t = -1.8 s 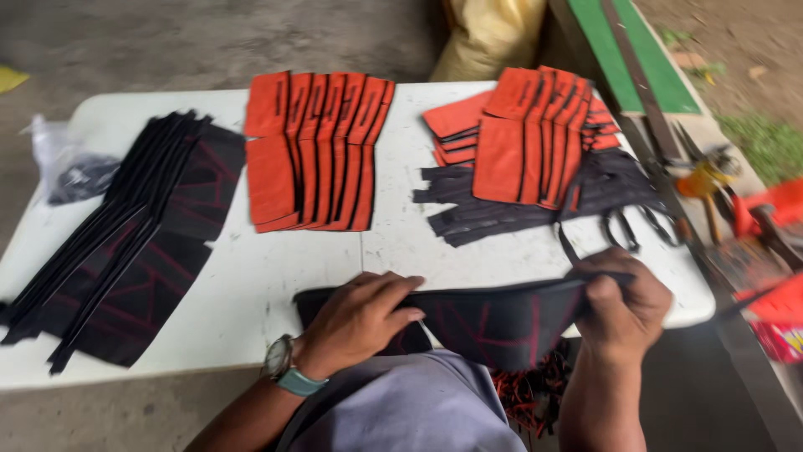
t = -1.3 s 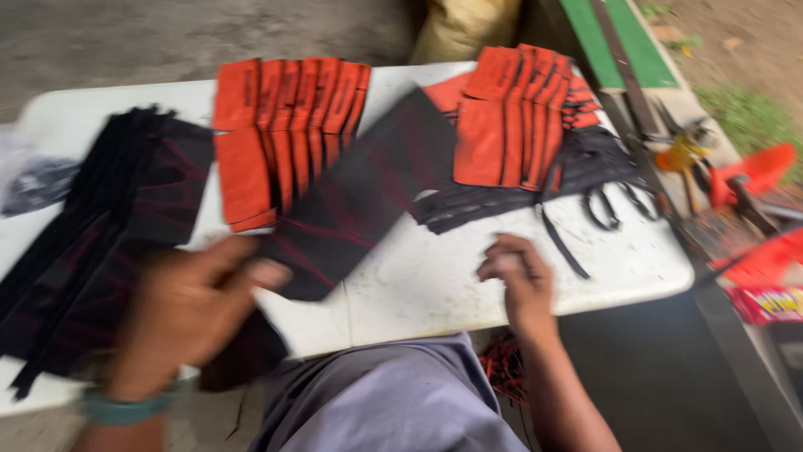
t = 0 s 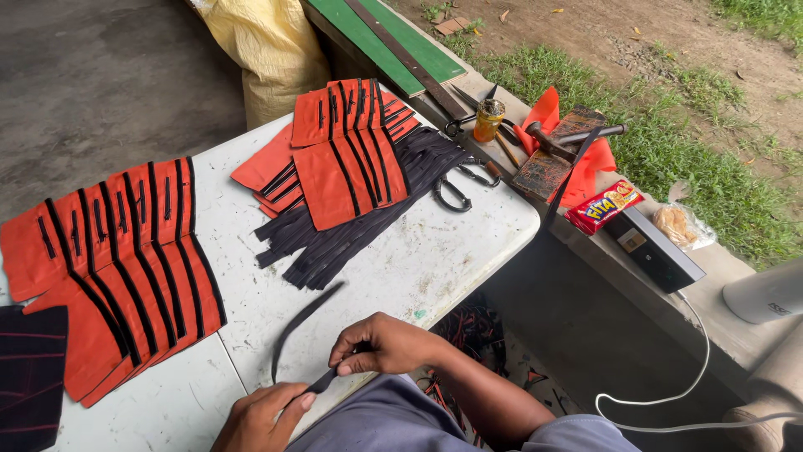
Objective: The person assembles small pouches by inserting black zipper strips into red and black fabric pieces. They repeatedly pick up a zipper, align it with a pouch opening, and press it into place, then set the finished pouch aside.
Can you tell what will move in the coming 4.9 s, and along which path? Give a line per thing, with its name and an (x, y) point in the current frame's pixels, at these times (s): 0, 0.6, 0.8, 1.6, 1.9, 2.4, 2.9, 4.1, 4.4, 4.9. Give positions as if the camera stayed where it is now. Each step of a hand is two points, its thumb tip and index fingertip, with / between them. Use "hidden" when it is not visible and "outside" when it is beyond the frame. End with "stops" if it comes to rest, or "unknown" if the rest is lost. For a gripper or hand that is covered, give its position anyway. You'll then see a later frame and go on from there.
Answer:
black zipper strip: (284, 339) (247, 376) (249, 376) (196, 398) (177, 425) (175, 381) (194, 401) (201, 373) (205, 348) (254, 340)
black and red pouch panel: (315, 151) (315, 151) (315, 151) (315, 151) (315, 151) (315, 151) (315, 154) (297, 365) (325, 338) (331, 353)
left hand: (308, 393)/(307, 385) (266, 374)/(287, 380) (257, 372)/(264, 376) (109, 356)/(127, 351) outside (53, 428)/(66, 421) (144, 394)/(136, 375) (251, 397)/(239, 409) (181, 365)/(177, 345) (250, 310)/(252, 298)
right hand: (342, 374)/(336, 364) (295, 399)/(281, 389) (292, 396)/(286, 392) (328, 429)/(321, 424) (330, 433)/(325, 428) (341, 221)/(344, 200) (333, 213)/(348, 183) (359, 338)/(354, 326) (362, 300)/(356, 266) (361, 301)/(352, 282)

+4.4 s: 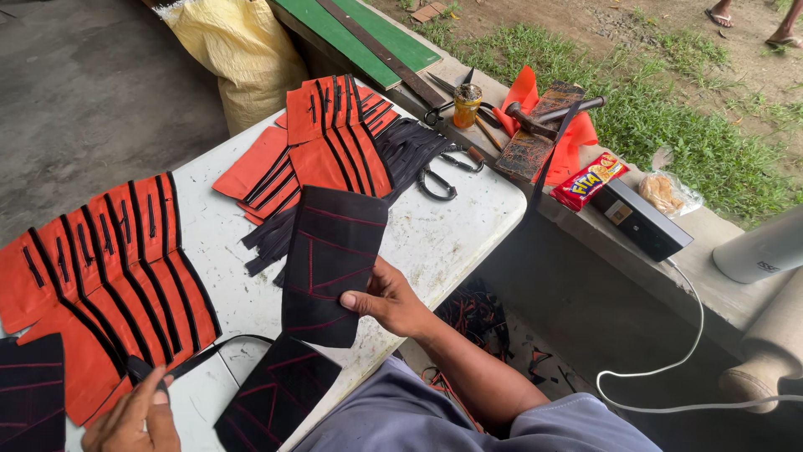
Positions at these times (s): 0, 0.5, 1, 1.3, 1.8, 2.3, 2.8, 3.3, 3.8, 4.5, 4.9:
black zipper strip: (194, 360) (242, 348) (253, 330) (260, 337) (264, 337) (254, 345) (254, 351) (178, 294) (224, 305) (251, 305) (245, 308)
black and red pouch panel: (314, 339) (321, 354) (353, 388) (353, 390) (348, 391) (340, 392) (321, 397) (266, 368) (299, 386) (336, 377) (331, 380)
left hand: (169, 380)/(163, 360) (232, 318)/(233, 305) (253, 299)/(248, 265) (260, 301)/(256, 267) (259, 304)/(254, 275) (246, 300)/(254, 277) (247, 297)/(248, 293) (192, 299)/(190, 316) (215, 318)/(218, 296) (245, 300)/(247, 265) (241, 303)/(243, 274)
right hand: (344, 298)/(336, 263) (345, 299)/(335, 280) (330, 340)/(313, 307) (327, 342)/(311, 306) (323, 341)/(308, 307) (321, 343)/(306, 312) (312, 354)/(294, 329) (296, 396)/(275, 368) (304, 374)/(280, 343) (328, 339)/(306, 297) (319, 340)/(301, 300)

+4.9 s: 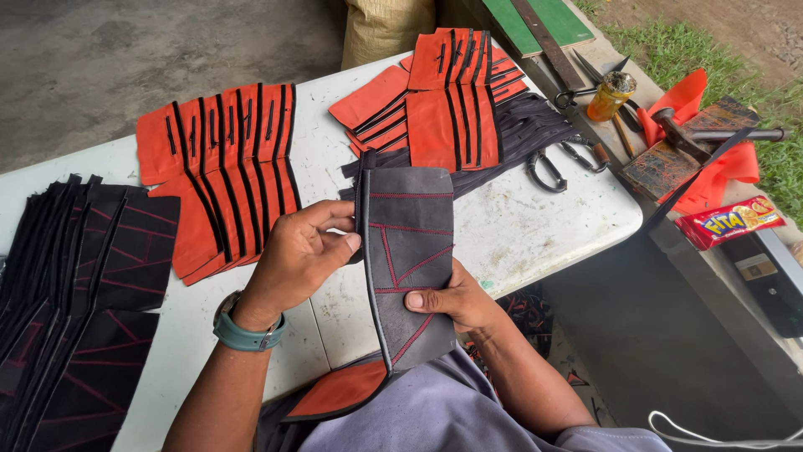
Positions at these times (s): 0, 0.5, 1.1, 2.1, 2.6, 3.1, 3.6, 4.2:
black zipper strip: (358, 245) (338, 253) (333, 238) (283, 238) (348, 237) (362, 241) (361, 257) (355, 275)
black and red pouch panel: (414, 339) (393, 356) (383, 343) (356, 309) (398, 302) (409, 297) (405, 294) (401, 279)
left hand: (356, 240)/(364, 212) (354, 201)/(344, 206) (338, 238)/(332, 238) (301, 263)/(296, 283) (343, 196)/(345, 178) (359, 226)/(366, 190) (359, 249)/(366, 211) (357, 271)/(367, 248)
right hand: (408, 298)/(397, 253) (396, 318)/(380, 269) (391, 323)/(374, 290) (390, 346)/(364, 297) (402, 279)/(386, 230) (411, 265)/(404, 215) (405, 261)/(403, 213) (403, 248)/(410, 206)

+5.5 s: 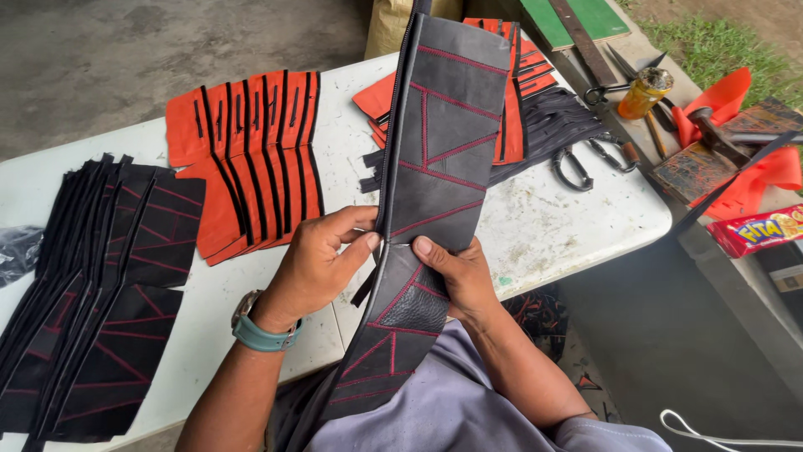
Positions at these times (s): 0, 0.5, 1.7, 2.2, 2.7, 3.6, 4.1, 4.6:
black zipper strip: (379, 245) (383, 238) (356, 277) (389, 235) (380, 233) (382, 231) (393, 223) (386, 217)
black and red pouch panel: (423, 245) (425, 240) (400, 277) (430, 246) (425, 251) (427, 228) (435, 217) (431, 224)
left hand: (376, 238)/(385, 216) (377, 247)/(385, 213) (371, 86)/(371, 90) (400, 203)/(397, 207) (385, 240)/(381, 251) (378, 247)/(383, 246) (382, 257)/(392, 254) (389, 222)/(388, 232)
right hand: (421, 241)/(412, 227) (424, 240)/(417, 229) (392, 279)/(382, 267) (422, 249)/(413, 237) (414, 260)/(406, 242) (410, 254)/(404, 220) (419, 241)/(416, 216) (411, 247)/(410, 215)

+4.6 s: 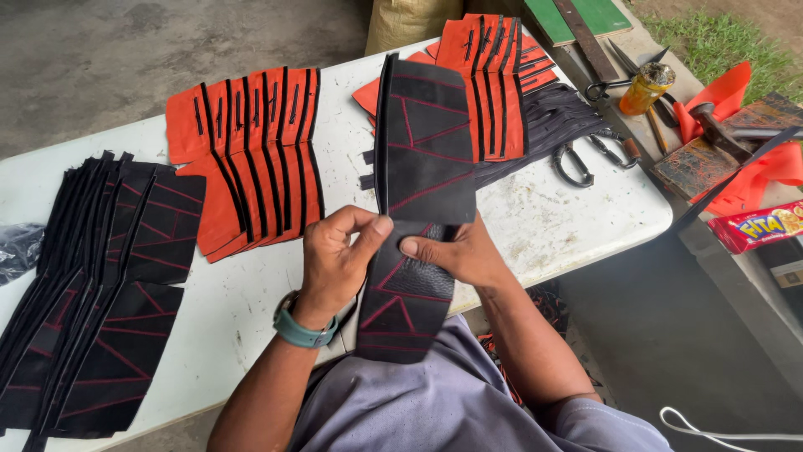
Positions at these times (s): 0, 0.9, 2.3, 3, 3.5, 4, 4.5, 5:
black zipper strip: (381, 213) (373, 209) (383, 204) (391, 197) (403, 186) (401, 183) (403, 176) (401, 176)
black and red pouch panel: (427, 221) (418, 232) (426, 220) (435, 207) (444, 198) (446, 194) (448, 185) (451, 180)
left hand: (384, 218)/(384, 229) (367, 244)/(379, 220) (371, 265)/(382, 234) (372, 285)/(381, 267) (385, 261)/(381, 269) (377, 267)/(391, 235) (369, 285)/(386, 241) (377, 285)/(381, 234)
right hand: (407, 244)/(405, 212) (414, 261)/(403, 228) (417, 243)/(415, 217) (425, 229)/(426, 208) (437, 226)/(438, 195) (428, 251)/(423, 217) (425, 246)/(423, 216) (420, 245)/(423, 217)

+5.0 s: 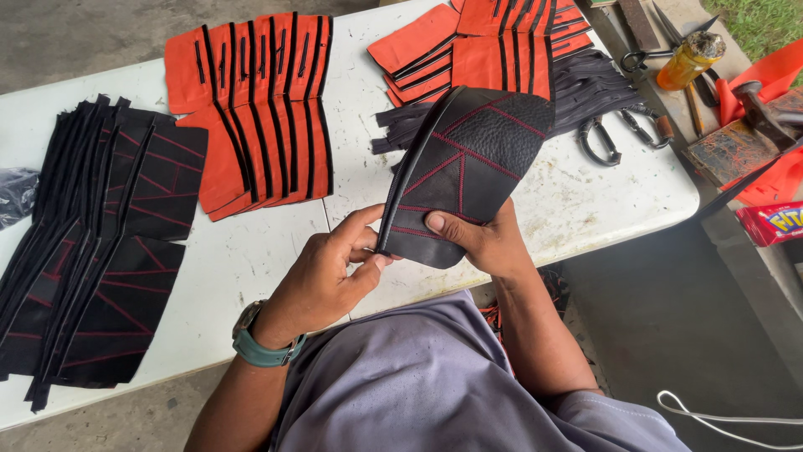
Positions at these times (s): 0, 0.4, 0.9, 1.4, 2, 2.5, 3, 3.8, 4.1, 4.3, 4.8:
black zipper strip: (417, 142) (417, 142) (391, 155) (371, 176) (367, 229) (360, 257) (370, 264) (406, 263) (404, 268) (424, 265) (410, 264)
black and red pouch panel: (470, 151) (471, 152) (444, 170) (420, 194) (368, 273) (366, 281) (375, 291) (408, 296) (406, 298) (424, 294) (422, 290)
left hand: (383, 259)/(391, 205) (391, 260)/(389, 209) (376, 252)/(370, 276) (373, 202)/(358, 233) (365, 244)/(357, 251) (357, 262)/(353, 259) (371, 270)/(364, 269) (377, 276)/(367, 276) (354, 280)/(341, 280) (324, 279)/(321, 280) (308, 274)/(305, 274)
right hand: (432, 219)/(436, 189) (429, 220)/(434, 188) (412, 237)/(417, 198) (394, 280)/(386, 236) (518, 259)/(480, 212) (482, 230)/(478, 225) (457, 255)/(464, 251) (397, 278)/(402, 273) (395, 281)/(402, 274) (397, 279)/(405, 271) (403, 274)/(411, 265)

